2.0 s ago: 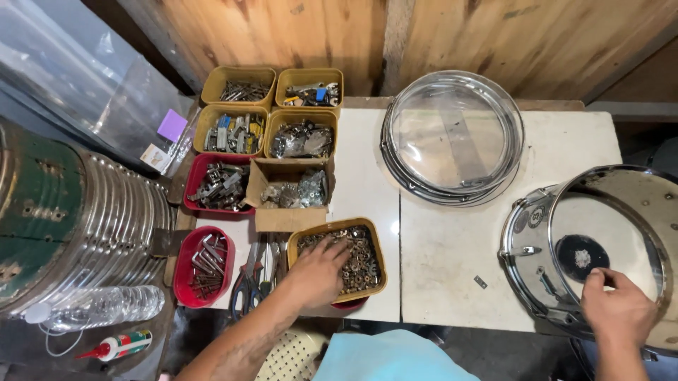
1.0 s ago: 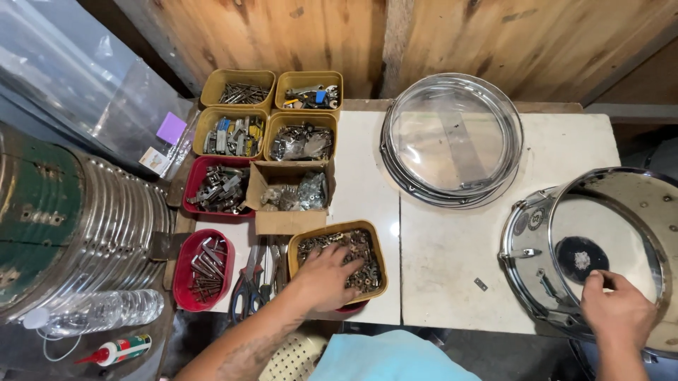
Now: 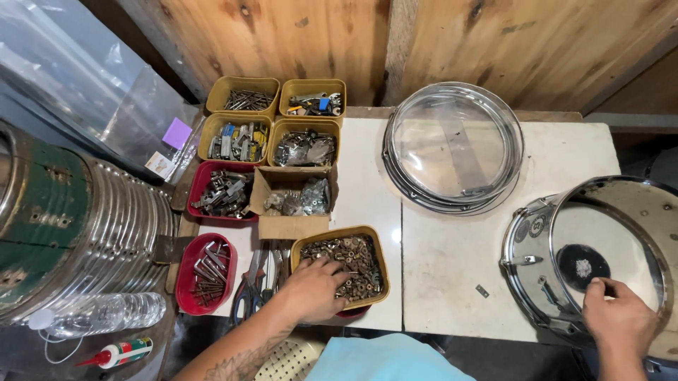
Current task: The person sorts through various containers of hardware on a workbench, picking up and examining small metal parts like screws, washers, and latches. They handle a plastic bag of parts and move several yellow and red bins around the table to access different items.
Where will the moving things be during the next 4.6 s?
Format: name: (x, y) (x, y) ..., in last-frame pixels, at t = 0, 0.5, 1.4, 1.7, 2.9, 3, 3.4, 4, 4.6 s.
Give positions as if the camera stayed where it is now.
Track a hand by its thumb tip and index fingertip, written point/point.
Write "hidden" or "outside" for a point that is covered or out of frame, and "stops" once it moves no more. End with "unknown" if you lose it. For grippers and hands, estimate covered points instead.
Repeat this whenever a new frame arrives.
left hand: (350, 303)/(352, 274) (335, 269)/(358, 257) (334, 261)/(341, 267) (332, 273)/(350, 266) (358, 291)/(366, 275) (348, 281)/(351, 271) (367, 292)/(375, 279) (321, 261)/(330, 268) (310, 290)/(340, 283)

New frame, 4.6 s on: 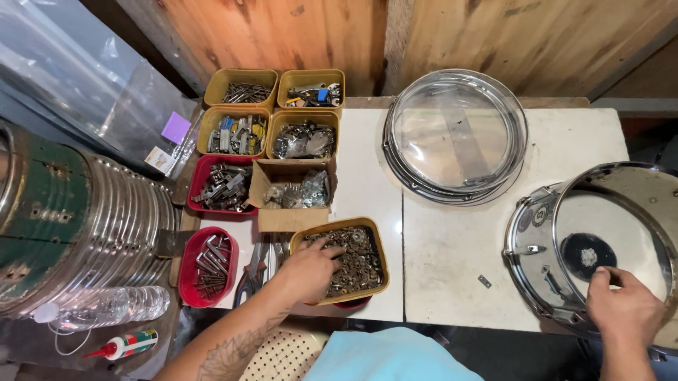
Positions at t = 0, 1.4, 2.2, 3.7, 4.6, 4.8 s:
left hand: (309, 280)/(339, 273) (366, 288)/(373, 260) (357, 294)/(366, 274) (351, 267)/(358, 239) (349, 252)/(351, 240) (349, 266)/(354, 238)

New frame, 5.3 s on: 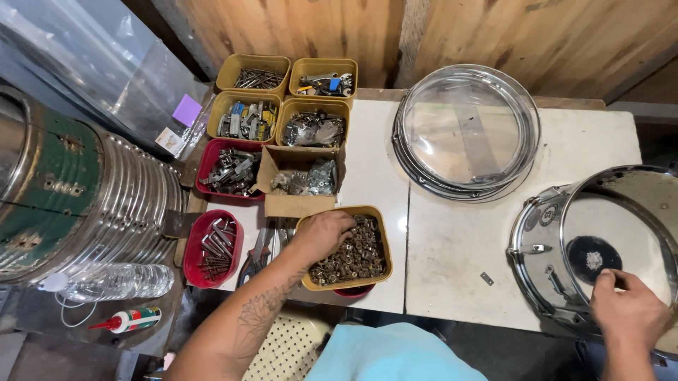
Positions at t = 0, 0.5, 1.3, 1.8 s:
left hand: (352, 239)/(354, 228) (336, 261)/(356, 232) (347, 255)/(351, 232) (319, 256)/(353, 229)

